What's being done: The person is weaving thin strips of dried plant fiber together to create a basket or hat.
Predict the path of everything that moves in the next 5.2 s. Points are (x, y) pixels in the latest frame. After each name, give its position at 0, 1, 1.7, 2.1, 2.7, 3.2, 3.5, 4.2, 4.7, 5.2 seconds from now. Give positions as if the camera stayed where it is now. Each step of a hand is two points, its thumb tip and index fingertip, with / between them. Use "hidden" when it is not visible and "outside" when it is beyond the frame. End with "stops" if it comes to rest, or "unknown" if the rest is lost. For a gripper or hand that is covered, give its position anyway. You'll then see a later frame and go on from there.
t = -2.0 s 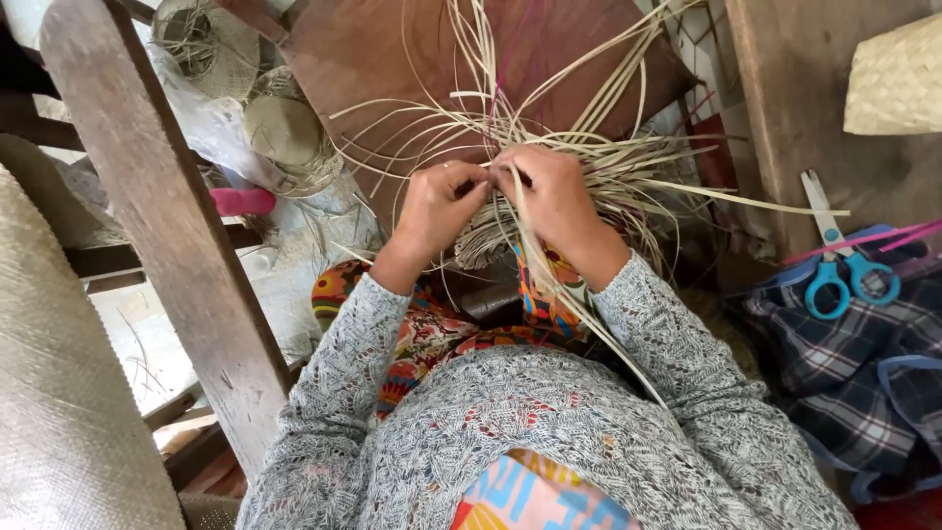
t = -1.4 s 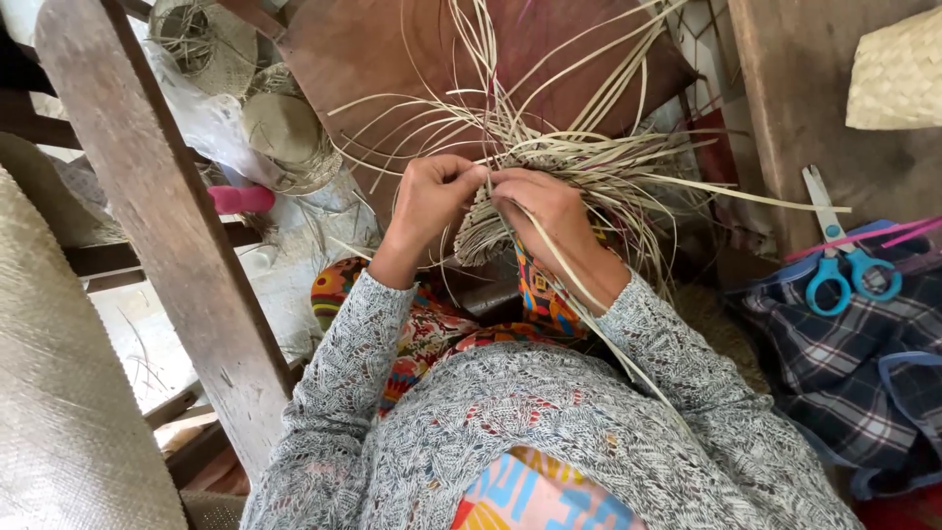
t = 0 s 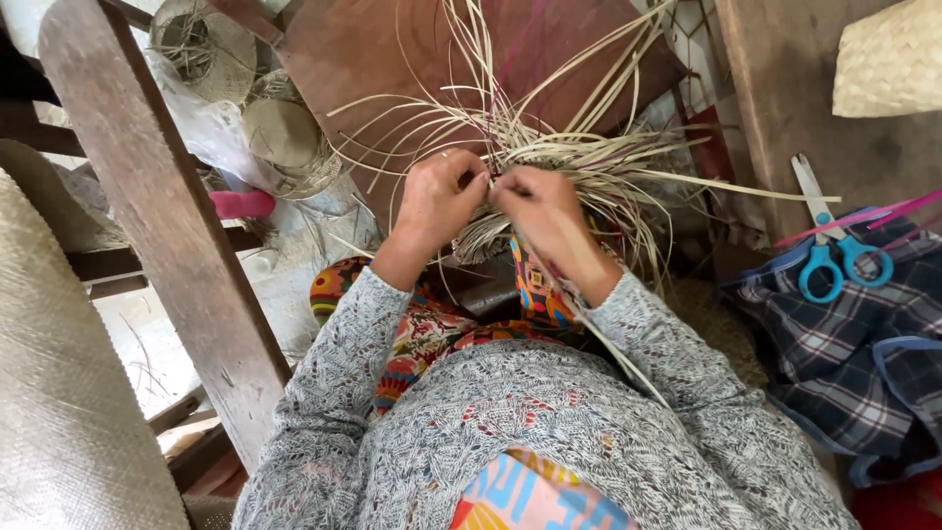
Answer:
unfinished straw weaving with loose strands: (533, 177) (533, 173) (528, 181) (535, 174) (533, 176) (530, 175) (530, 177) (531, 190) (547, 241) (532, 266)
left hand: (488, 178)/(485, 174) (489, 180)/(490, 172) (495, 176)/(491, 173) (495, 167)/(489, 170) (498, 174)/(501, 165) (496, 182)/(497, 168) (497, 176)/(493, 168) (499, 187)/(488, 184) (532, 209)/(525, 200) (505, 245)/(498, 245)
right hand: (493, 195)/(491, 192) (500, 164)/(493, 160) (525, 156)/(529, 163) (517, 184)/(507, 183) (515, 178)/(505, 163) (514, 161)/(513, 153) (510, 213)/(511, 203) (504, 217)/(498, 220) (537, 273)/(549, 246) (494, 261)/(499, 250)

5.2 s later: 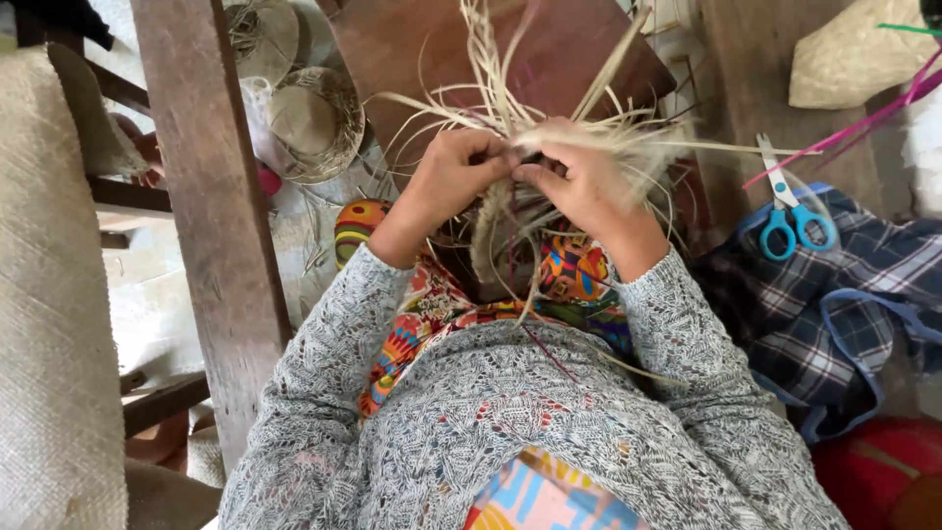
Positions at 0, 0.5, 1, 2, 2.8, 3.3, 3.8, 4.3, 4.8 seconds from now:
unfinished straw weaving with loose strands: (539, 177) (546, 195) (507, 179) (499, 172) (486, 181) (495, 176) (478, 177) stops
left hand: (517, 160)/(510, 163) (454, 160)/(447, 154) (449, 251)/(449, 211) (456, 198)/(448, 192) (457, 193)/(451, 185) (462, 184)/(447, 169) (464, 249)/(463, 250) (438, 185)/(429, 193) (444, 191)/(443, 189)
right hand: (509, 157)/(514, 148) (522, 167)/(527, 161) (479, 127)/(477, 123) (444, 180)/(449, 178) (464, 186)/(449, 177) (367, 263)/(365, 271) (474, 188)/(469, 181) (460, 190)/(430, 138) (449, 203)/(459, 202)

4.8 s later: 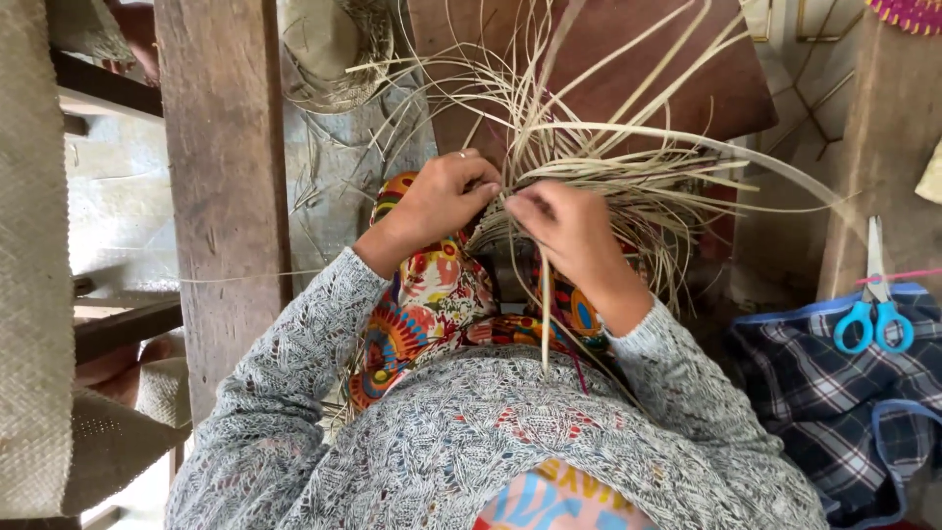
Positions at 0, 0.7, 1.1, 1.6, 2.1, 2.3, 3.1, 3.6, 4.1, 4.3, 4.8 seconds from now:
left hand: (499, 188)/(499, 185) (499, 193)/(499, 190) (505, 196)/(498, 171) (503, 201)/(501, 191) (496, 182)/(500, 176) (498, 186)/(503, 176) (501, 181)/(500, 179) (499, 177)/(499, 178) (480, 172)/(488, 184) (500, 182)/(495, 178) (503, 171)/(505, 170)
right hand: (507, 207)/(514, 205) (524, 175)/(511, 173) (493, 167)/(487, 158) (503, 154)/(502, 158) (516, 197)/(518, 189) (519, 182)/(518, 171) (530, 186)/(526, 181) (510, 171)/(507, 169) (505, 171)/(507, 172) (510, 167)/(509, 169) (504, 196)/(512, 186)

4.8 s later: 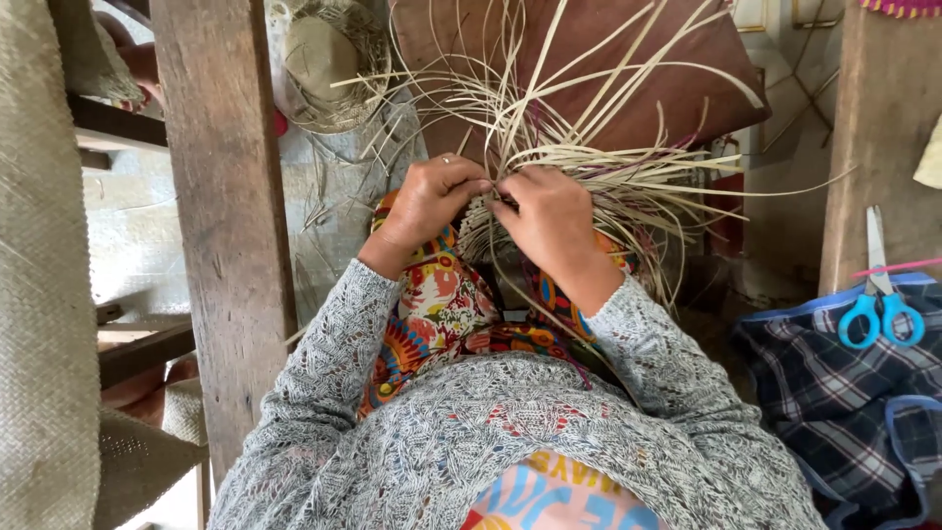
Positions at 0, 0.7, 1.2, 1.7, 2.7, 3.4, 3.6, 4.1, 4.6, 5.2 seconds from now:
right hand: (494, 205)/(502, 195) (501, 185)/(492, 185) (595, 193)/(591, 178) (503, 188)/(489, 183) (496, 159)/(497, 162) (499, 195)/(501, 195) (529, 183)/(522, 188) (510, 179)/(508, 174) (511, 172)/(515, 165) (508, 167)/(506, 164)

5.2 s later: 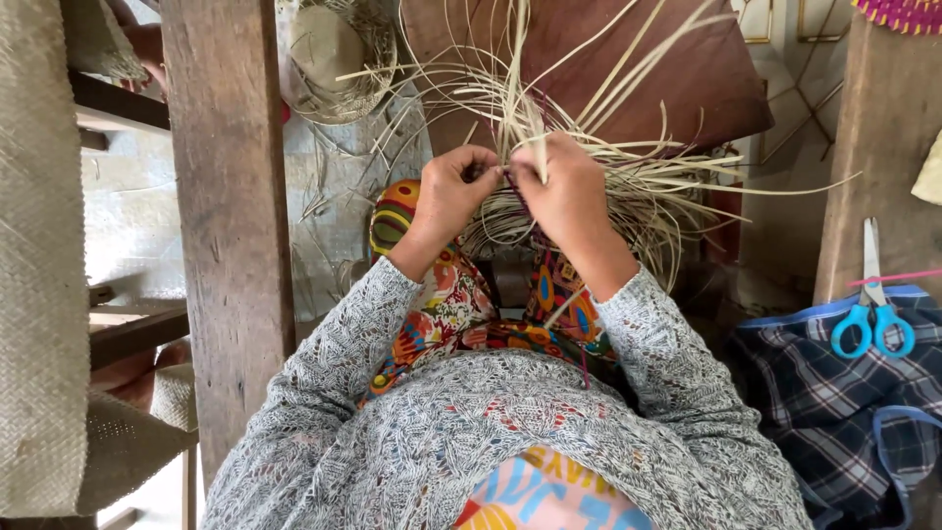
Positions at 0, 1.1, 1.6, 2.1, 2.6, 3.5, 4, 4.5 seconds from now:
left hand: (501, 172)/(501, 164) (507, 170)/(508, 160) (504, 174)/(506, 174) (510, 174)/(500, 169) (512, 176)/(507, 169) (515, 168)/(510, 156) (512, 164)/(501, 144) (492, 224)/(477, 237)
right hand: (514, 164)/(512, 161) (520, 190)/(519, 187) (522, 202)/(515, 201) (536, 162)/(546, 163) (526, 147)/(530, 149) (501, 215)/(492, 205) (498, 167)/(506, 168) (526, 161)/(519, 153)

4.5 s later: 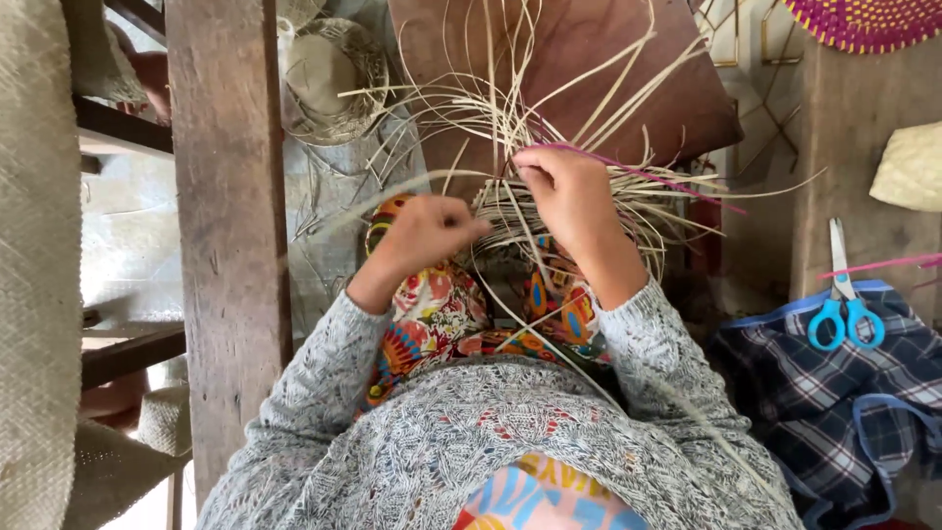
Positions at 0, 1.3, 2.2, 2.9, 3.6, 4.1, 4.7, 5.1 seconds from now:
left hand: (487, 230)/(474, 243) (493, 191)/(491, 195) (497, 195)/(499, 198) (500, 201)/(505, 193) (488, 183)/(494, 182) (496, 188)/(497, 182) stops
right hand: (519, 169)/(512, 161) (509, 154)/(505, 125) (508, 221)/(512, 217) (514, 184)/(509, 178) (660, 177)/(661, 173) (504, 184)/(500, 178) stops

